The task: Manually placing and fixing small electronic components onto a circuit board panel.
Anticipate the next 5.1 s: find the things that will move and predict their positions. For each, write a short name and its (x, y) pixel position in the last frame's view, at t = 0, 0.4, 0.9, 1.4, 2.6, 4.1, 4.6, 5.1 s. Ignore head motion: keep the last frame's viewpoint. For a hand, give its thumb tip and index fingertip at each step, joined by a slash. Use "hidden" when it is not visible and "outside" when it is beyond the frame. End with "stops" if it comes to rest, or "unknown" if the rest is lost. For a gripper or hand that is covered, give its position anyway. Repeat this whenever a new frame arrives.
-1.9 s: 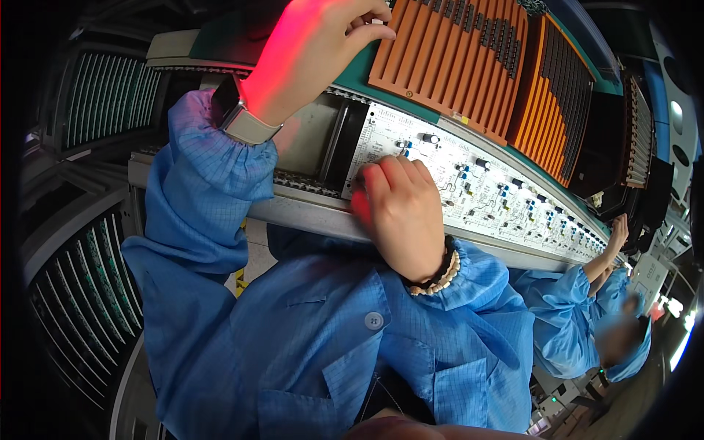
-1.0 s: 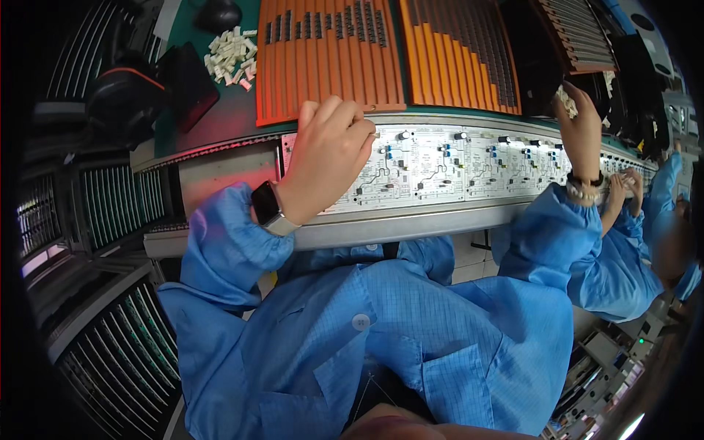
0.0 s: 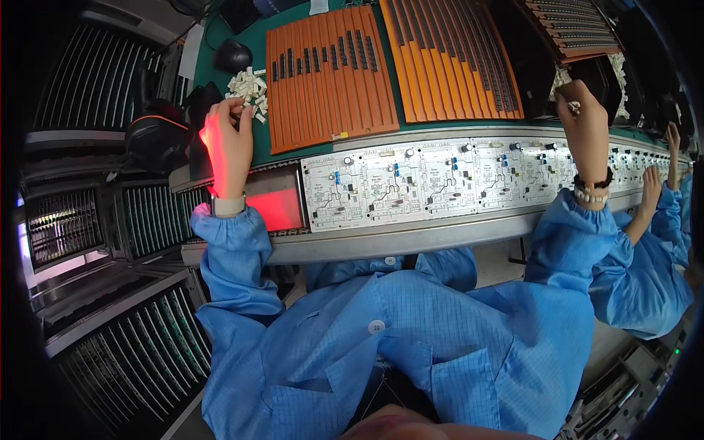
white circuit board panel: hidden hidden hidden hidden hidden (126, 370) (190, 307) (216, 219)
small white connector: hidden (245, 113) (246, 115) (332, 158) (346, 157) hidden hidden hidden
small white connector: (574, 107) (495, 146) (451, 148) (449, 146) (459, 145) hidden hidden hidden
left hand: (249, 108)/(241, 103) (253, 113)/(249, 108) (242, 114)/(241, 103) (328, 166)/(326, 155) (342, 164)/(340, 158) (129, 371)/(119, 368) (170, 352)/(164, 343) (180, 217)/(176, 200)
right hand: (560, 96)/(561, 87) (503, 156)/(505, 139) (452, 157)/(445, 137) (458, 151)/(450, 140) (466, 148)/(463, 142) (456, 162)/(450, 154) (382, 228)/(367, 216) (255, 203)/(246, 193)

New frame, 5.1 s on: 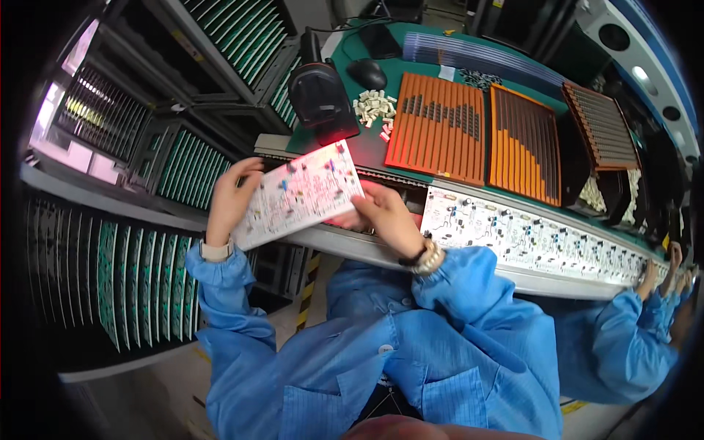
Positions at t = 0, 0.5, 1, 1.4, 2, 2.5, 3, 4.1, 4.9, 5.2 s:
white circuit board panel: (297, 195) (287, 145) (321, 136) (347, 132) (368, 166) (354, 199) (356, 205) (403, 205) stops
left hand: (256, 176)/(258, 160) (227, 178)/(227, 168) (247, 158)/(253, 155) (269, 155)/(275, 151) (281, 176)/(286, 182) (274, 200)/(271, 205) (272, 204)/(269, 210) (359, 181)/(356, 168) (438, 135)/(442, 127) (438, 136)/(439, 132)
right hand: (352, 196)/(340, 186) (338, 142)/(328, 137) (382, 146)/(370, 141) (419, 146)/(406, 139) (430, 202)/(423, 190) (403, 239)/(402, 239) (407, 250)/(408, 251) (533, 190)/(535, 176) (537, 200)/(538, 196) (537, 201)/(539, 198)

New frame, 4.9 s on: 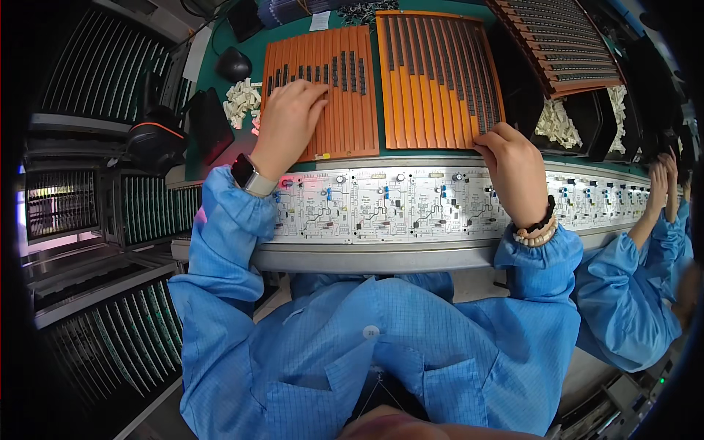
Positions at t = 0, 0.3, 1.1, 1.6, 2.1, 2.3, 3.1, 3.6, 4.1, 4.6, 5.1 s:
white circuit board panel: (293, 208) (293, 208) (293, 208) (293, 208) (293, 208) (293, 208) (293, 208) (293, 208) (293, 208) (333, 207) (317, 209)
small black chip: hidden hidden (450, 190) (410, 215) (403, 224) (402, 225) (396, 233) (401, 234) (387, 231) hidden hidden
small black chip: hidden hidden hidden (338, 213) (347, 211) (348, 210) (360, 208) hidden hidden hidden hidden
left hand: (324, 102)/(327, 89) (325, 103)/(327, 95) (335, 219)/(338, 209) (333, 218)/(334, 210) (340, 219)/(345, 208) (343, 216)/(347, 204) (355, 212)/(357, 204) (362, 214)/(363, 208) (313, 122)/(319, 107) (312, 112)/(315, 100) (300, 127)/(301, 123)
right hand: (482, 147)/(482, 141) (482, 148)/(483, 144) (461, 197)/(459, 187) (423, 227)/(420, 217) (415, 230)/(412, 221) (412, 232)/(410, 223) (407, 239)/(405, 228) (411, 241)/(408, 230) (398, 235)/(394, 226) (349, 234)/(345, 224) (347, 236)/(341, 224)

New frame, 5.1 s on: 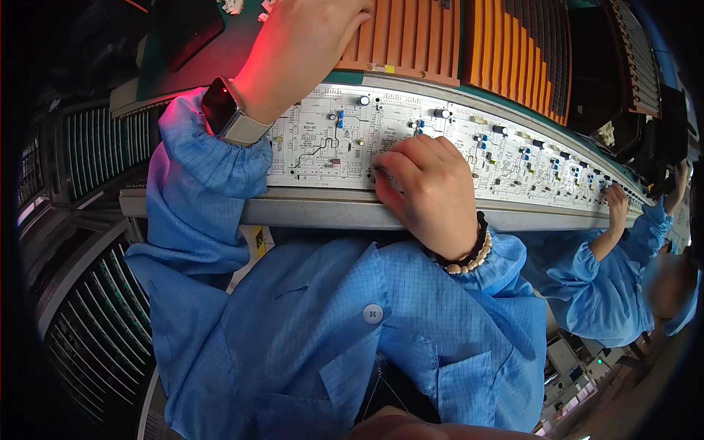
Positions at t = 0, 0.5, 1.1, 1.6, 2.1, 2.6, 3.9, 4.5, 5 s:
left hand: (373, 19)/(378, 14) (382, 17)/(379, 9) (351, 148)/(353, 135) (353, 144)/(357, 130) (358, 145)/(369, 131) (354, 146)/(368, 131) outside (305, 18)/(310, 4) (314, 17)/(316, 12)
right hand: (387, 179)/(385, 163) (391, 177)/(389, 164) (389, 197)/(388, 178) (391, 201)/(387, 167) (395, 196)/(391, 168) (392, 194)/(388, 172) (516, 84)/(516, 69) (475, 129)/(478, 116) (353, 177)/(353, 161)

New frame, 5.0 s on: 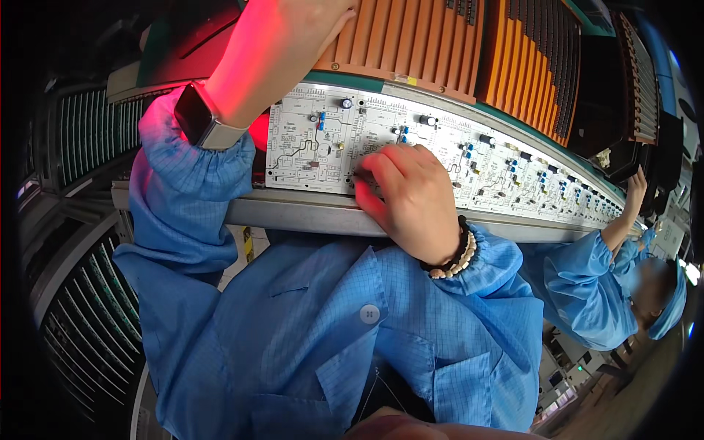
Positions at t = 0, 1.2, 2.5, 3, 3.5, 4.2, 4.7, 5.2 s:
white circuit board panel: (385, 143) (385, 143) (385, 143) (385, 143) (385, 143) (412, 155) (423, 155) (423, 155)
left hand: (342, 17)/(345, 12) (324, 150)/(333, 136) (337, 157)/(343, 144) (336, 162)/(344, 146) (342, 151)/(354, 139) (345, 182)/(352, 150) (322, 189)/(337, 154) (296, 179)/(295, 153)
right hand: (364, 188)/(367, 173) (368, 206)/(363, 179) (373, 206)/(371, 182) (379, 209)/(375, 185) (377, 207)/(374, 180) (483, 119)/(482, 90) (512, 58)/(512, 43) (516, 79)/(517, 68)

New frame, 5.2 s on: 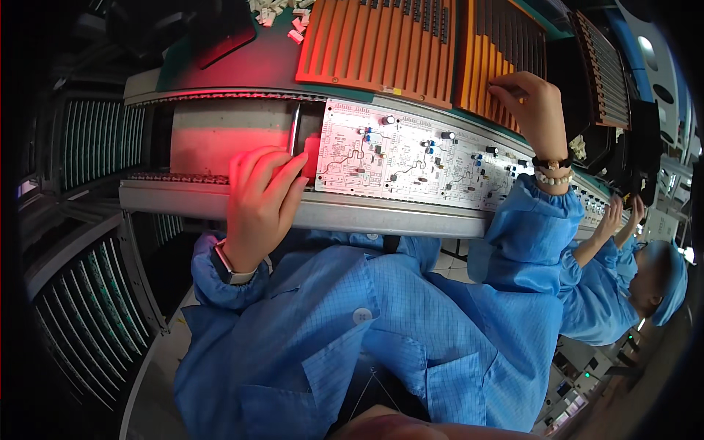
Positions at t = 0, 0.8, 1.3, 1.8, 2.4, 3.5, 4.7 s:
small black chip: (489, 86) (339, 174) (323, 182) (311, 215) hidden hidden hidden
left hand: (301, 183)/(301, 157) (302, 181)/(299, 154) (300, 186)/(299, 161) (312, 225)/(309, 207) (287, 200)/(283, 186) (148, 161)/(150, 148) (159, 151)/(161, 150)
right hand: (496, 89)/(496, 79) (348, 181)/(349, 168) (337, 191)/(333, 174) (330, 228)/(319, 209) (354, 213)/(343, 198) (158, 145)/(159, 133) (166, 141)/(173, 122)

